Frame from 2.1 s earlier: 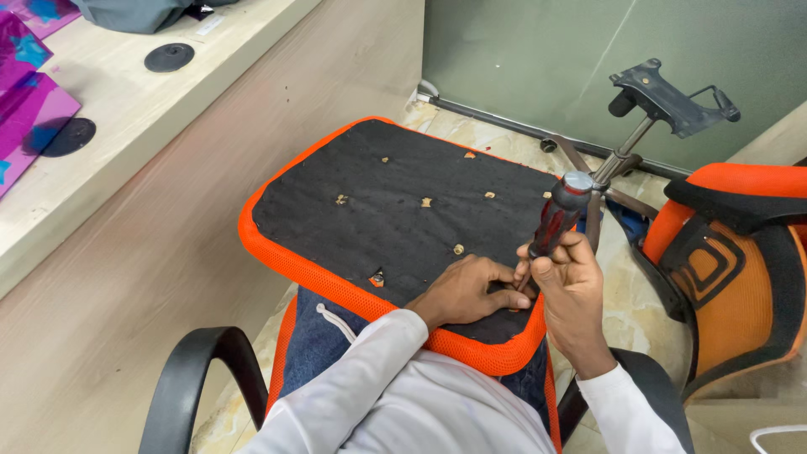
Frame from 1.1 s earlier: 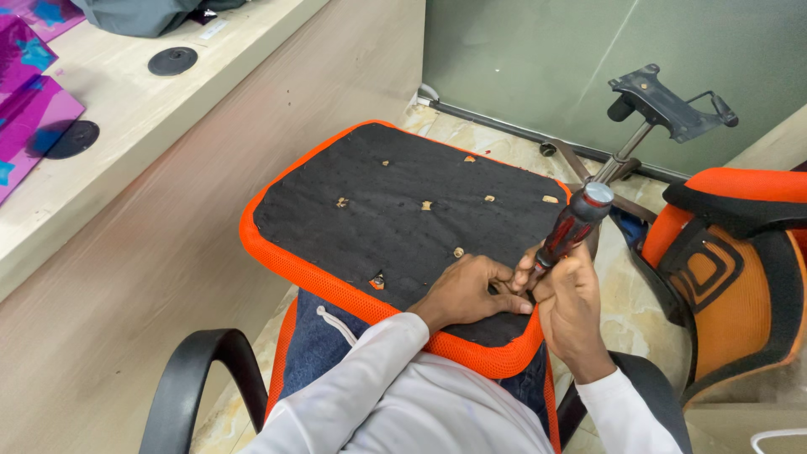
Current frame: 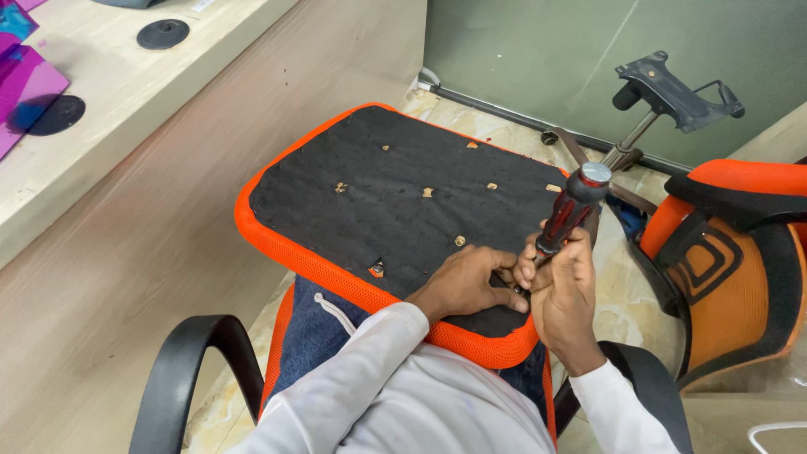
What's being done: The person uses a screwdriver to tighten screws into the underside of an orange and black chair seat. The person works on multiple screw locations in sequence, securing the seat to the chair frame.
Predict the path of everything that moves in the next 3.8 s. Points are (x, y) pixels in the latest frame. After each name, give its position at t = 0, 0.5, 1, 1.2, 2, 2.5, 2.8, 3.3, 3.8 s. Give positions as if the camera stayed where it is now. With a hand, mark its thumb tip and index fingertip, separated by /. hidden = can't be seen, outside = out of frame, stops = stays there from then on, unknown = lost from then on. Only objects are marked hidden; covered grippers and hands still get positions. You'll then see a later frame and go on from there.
red and black screwdriver: (562, 222) (565, 215) (584, 207) (598, 214) (588, 214) (572, 209) (591, 217) (567, 211) (582, 207)
left hand: (524, 311)/(519, 285) (532, 310)/(510, 285) (526, 309)/(520, 288) (530, 309)/(505, 288) (528, 295)/(520, 285) (527, 289)/(529, 287) (528, 294)/(526, 284) (525, 290)/(524, 285) (529, 297)/(523, 281)
right hand: (569, 244)/(548, 231) (572, 244)/(551, 222) (579, 233)/(555, 206) (578, 239)/(555, 212) (556, 242)/(545, 214) (567, 245)/(546, 219) (543, 244)/(547, 214) (560, 246)/(542, 225) (576, 236)/(563, 219)

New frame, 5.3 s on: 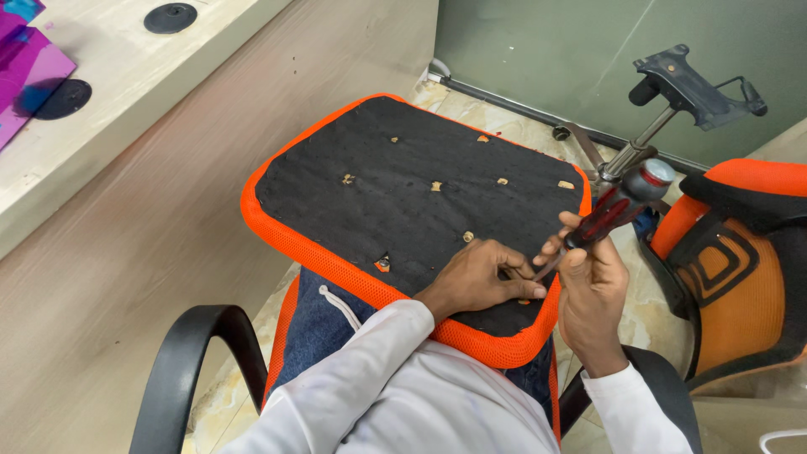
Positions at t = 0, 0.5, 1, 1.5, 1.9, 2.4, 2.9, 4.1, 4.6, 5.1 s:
red and black screwdriver: (604, 219) (605, 211) (590, 207) (600, 206) (606, 204) (613, 213) (604, 207) (619, 217) (610, 210) (625, 219)
right hand: (574, 251)/(564, 218) (597, 246)/(578, 212) (590, 244)/(575, 220) (580, 247)/(579, 212) (591, 238)/(583, 212) (578, 239)/(592, 219) (584, 240)/(573, 209) (588, 242)/(582, 211) (596, 239)/(585, 212) (579, 238)/(585, 212)

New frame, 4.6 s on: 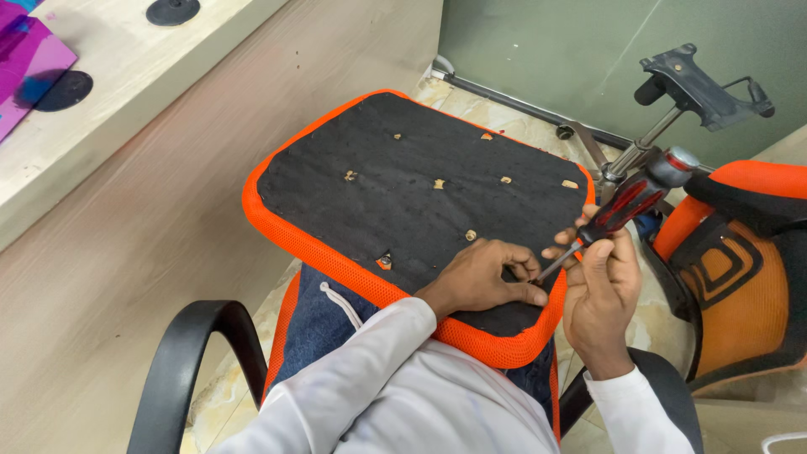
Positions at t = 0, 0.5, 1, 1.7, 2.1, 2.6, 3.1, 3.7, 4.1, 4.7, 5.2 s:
red and black screwdriver: (618, 211) (633, 220) (620, 206) (610, 209) (627, 211) (621, 204) (641, 217) (625, 206) (623, 206) (609, 210) (582, 212)
right hand: (603, 240)/(592, 212) (585, 239)/(592, 212) (607, 243)/(585, 207) (590, 242)/(580, 218) (589, 240)/(590, 205) (602, 237)/(598, 199) (603, 234)/(602, 199) (601, 240)/(605, 187) (585, 238)/(579, 201) (570, 239)/(566, 217) (586, 238)/(558, 222)

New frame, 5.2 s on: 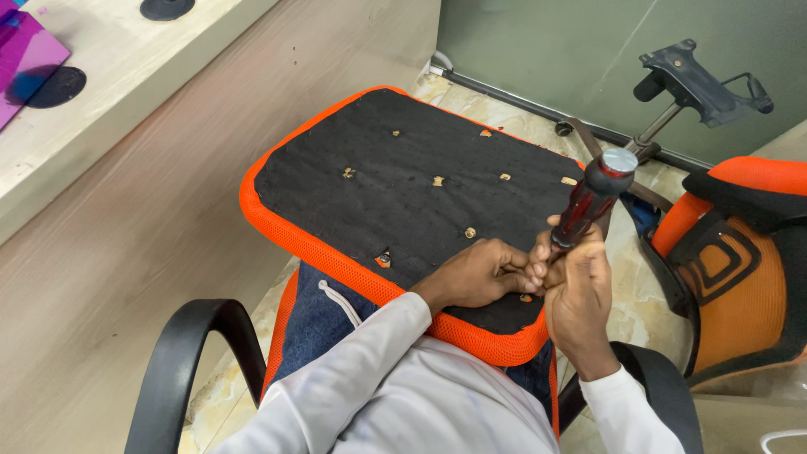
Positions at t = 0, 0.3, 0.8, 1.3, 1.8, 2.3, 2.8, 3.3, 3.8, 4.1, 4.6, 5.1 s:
red and black screwdriver: (583, 212) (593, 206) (585, 202) (581, 197) (590, 197) (599, 204) (624, 206) (663, 201) (635, 218) (612, 234) (578, 238) (510, 266)
left hand: (538, 290)/(543, 284) (542, 299)/(531, 280) (545, 299)/(524, 280) (535, 294)/(539, 279) (542, 295)/(521, 283) (544, 306)/(527, 288) (544, 296)/(525, 292) (530, 250)/(538, 252) (482, 225)/(487, 220) (469, 230)/(469, 221) (476, 224)/(464, 207) (467, 214)/(451, 199)
right hand: (586, 239)/(558, 222) (573, 238)/(569, 218) (585, 237)/(555, 218) (569, 239)/(570, 205) (591, 241)/(577, 203) (597, 240)/(575, 209) (606, 238)/(588, 205) (643, 228)/(628, 205) (589, 223)/(596, 209) (576, 226)/(585, 211) (550, 231)/(547, 223) (491, 281)/(484, 245)

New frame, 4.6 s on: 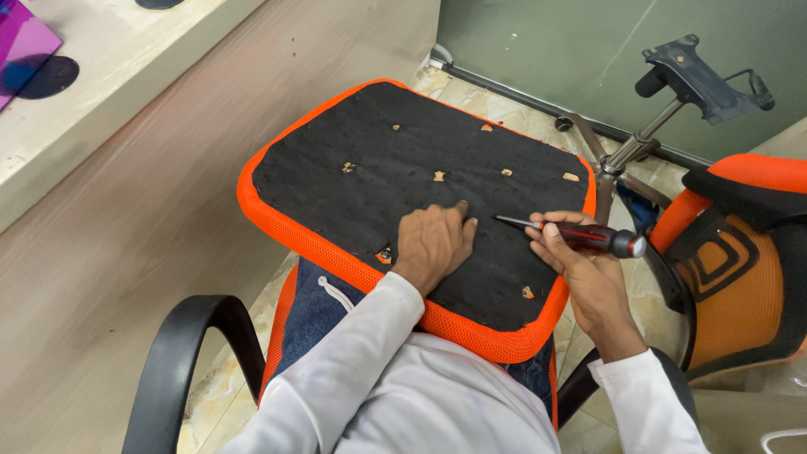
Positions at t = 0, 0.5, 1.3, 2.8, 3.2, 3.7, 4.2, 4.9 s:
red and black screwdriver: (577, 235) (508, 263) (512, 252) (516, 254) (524, 241) (517, 234) (521, 233) (508, 248)
orange and black chair seat: (419, 207) (423, 203) (422, 199) (423, 198) (421, 193) (416, 186) stops
left hand: (474, 220)/(462, 203) (465, 210)/(449, 194) (459, 206)/(448, 199) (378, 183)/(376, 182) (275, 139)/(286, 130) (248, 133)/(269, 124) (292, 126)/(300, 114) (372, 195)/(367, 170)
right hand: (549, 227)/(546, 219) (489, 278)/(482, 242) (486, 256)/(492, 231) (489, 258)/(495, 231) (494, 238)/(506, 217) (490, 232)/(500, 208) (494, 233)/(500, 212) (470, 268)/(494, 235)

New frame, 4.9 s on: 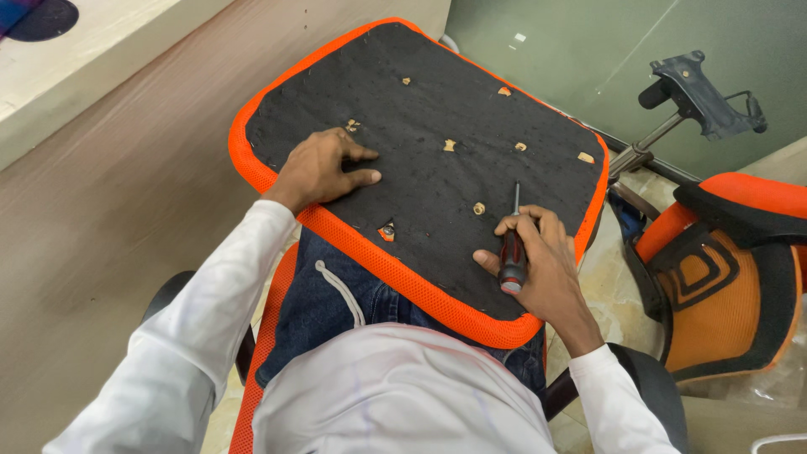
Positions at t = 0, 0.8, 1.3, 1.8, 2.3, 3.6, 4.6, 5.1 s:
red and black screwdriver: (513, 246) (503, 251) (533, 217) (546, 208) (555, 180) (606, 125) (568, 115) (563, 115)
left hand: (376, 179)/(373, 154) (380, 173)/(369, 149) (369, 155)/(374, 149) (496, 239)/(501, 226) (498, 246)/(503, 229) (501, 252)/(495, 238) (489, 237)/(484, 232) (486, 237)/(477, 237)
right hand: (473, 262)/(499, 231) (464, 282)/(492, 234) (498, 226)/(526, 202) (513, 211)/(531, 188) (533, 180)/(543, 168) (580, 123)/(573, 132) (540, 126)/(552, 119) (533, 132)/(550, 123)

